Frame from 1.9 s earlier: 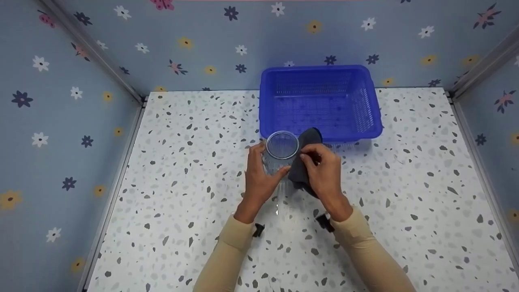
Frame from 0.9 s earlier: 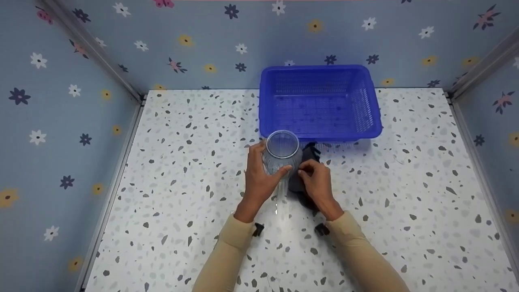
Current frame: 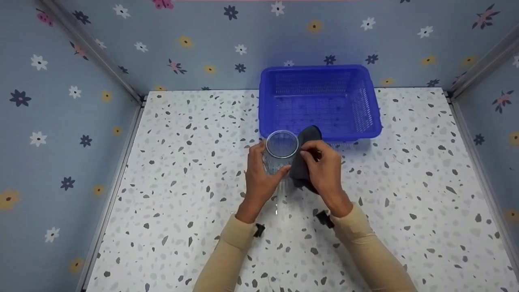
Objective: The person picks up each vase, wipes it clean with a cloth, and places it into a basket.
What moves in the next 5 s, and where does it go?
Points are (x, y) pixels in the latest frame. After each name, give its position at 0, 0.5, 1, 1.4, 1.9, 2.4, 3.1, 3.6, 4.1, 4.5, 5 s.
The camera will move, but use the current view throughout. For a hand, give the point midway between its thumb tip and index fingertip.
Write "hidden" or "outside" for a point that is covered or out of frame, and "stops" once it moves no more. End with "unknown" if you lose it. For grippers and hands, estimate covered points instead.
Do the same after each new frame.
dark grey cloth: (305, 160) (305, 159) (305, 171) (304, 178) (307, 167) (307, 164) (305, 172) (304, 181) (303, 177) (305, 163) (304, 162)
right hand: (296, 146) (295, 146) (297, 156) (295, 162) (297, 151) (295, 147) (298, 154) (293, 165) (297, 158) (295, 148) (293, 147)

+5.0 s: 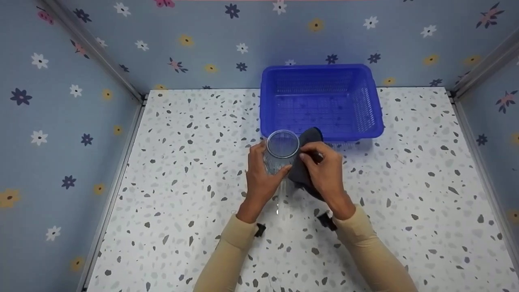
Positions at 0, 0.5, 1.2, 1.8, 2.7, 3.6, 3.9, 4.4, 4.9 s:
dark grey cloth: (306, 162) (309, 166) (311, 169) (321, 174) (333, 196) stops
right hand: (294, 147) (302, 139) (306, 138) (326, 151) (347, 177) (351, 137) (349, 132) stops

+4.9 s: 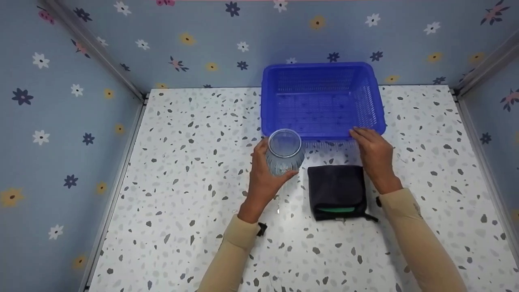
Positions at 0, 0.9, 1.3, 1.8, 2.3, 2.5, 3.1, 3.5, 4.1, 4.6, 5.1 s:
clear glass vase: (285, 156) (285, 155) (280, 150) (278, 131) (294, 107) (300, 105) (305, 105) (306, 109) (307, 113) stops
left hand: (277, 152) (278, 151) (274, 148) (271, 129) (287, 106) (294, 104) (311, 105) (315, 109) (320, 106) (322, 111) (322, 110)

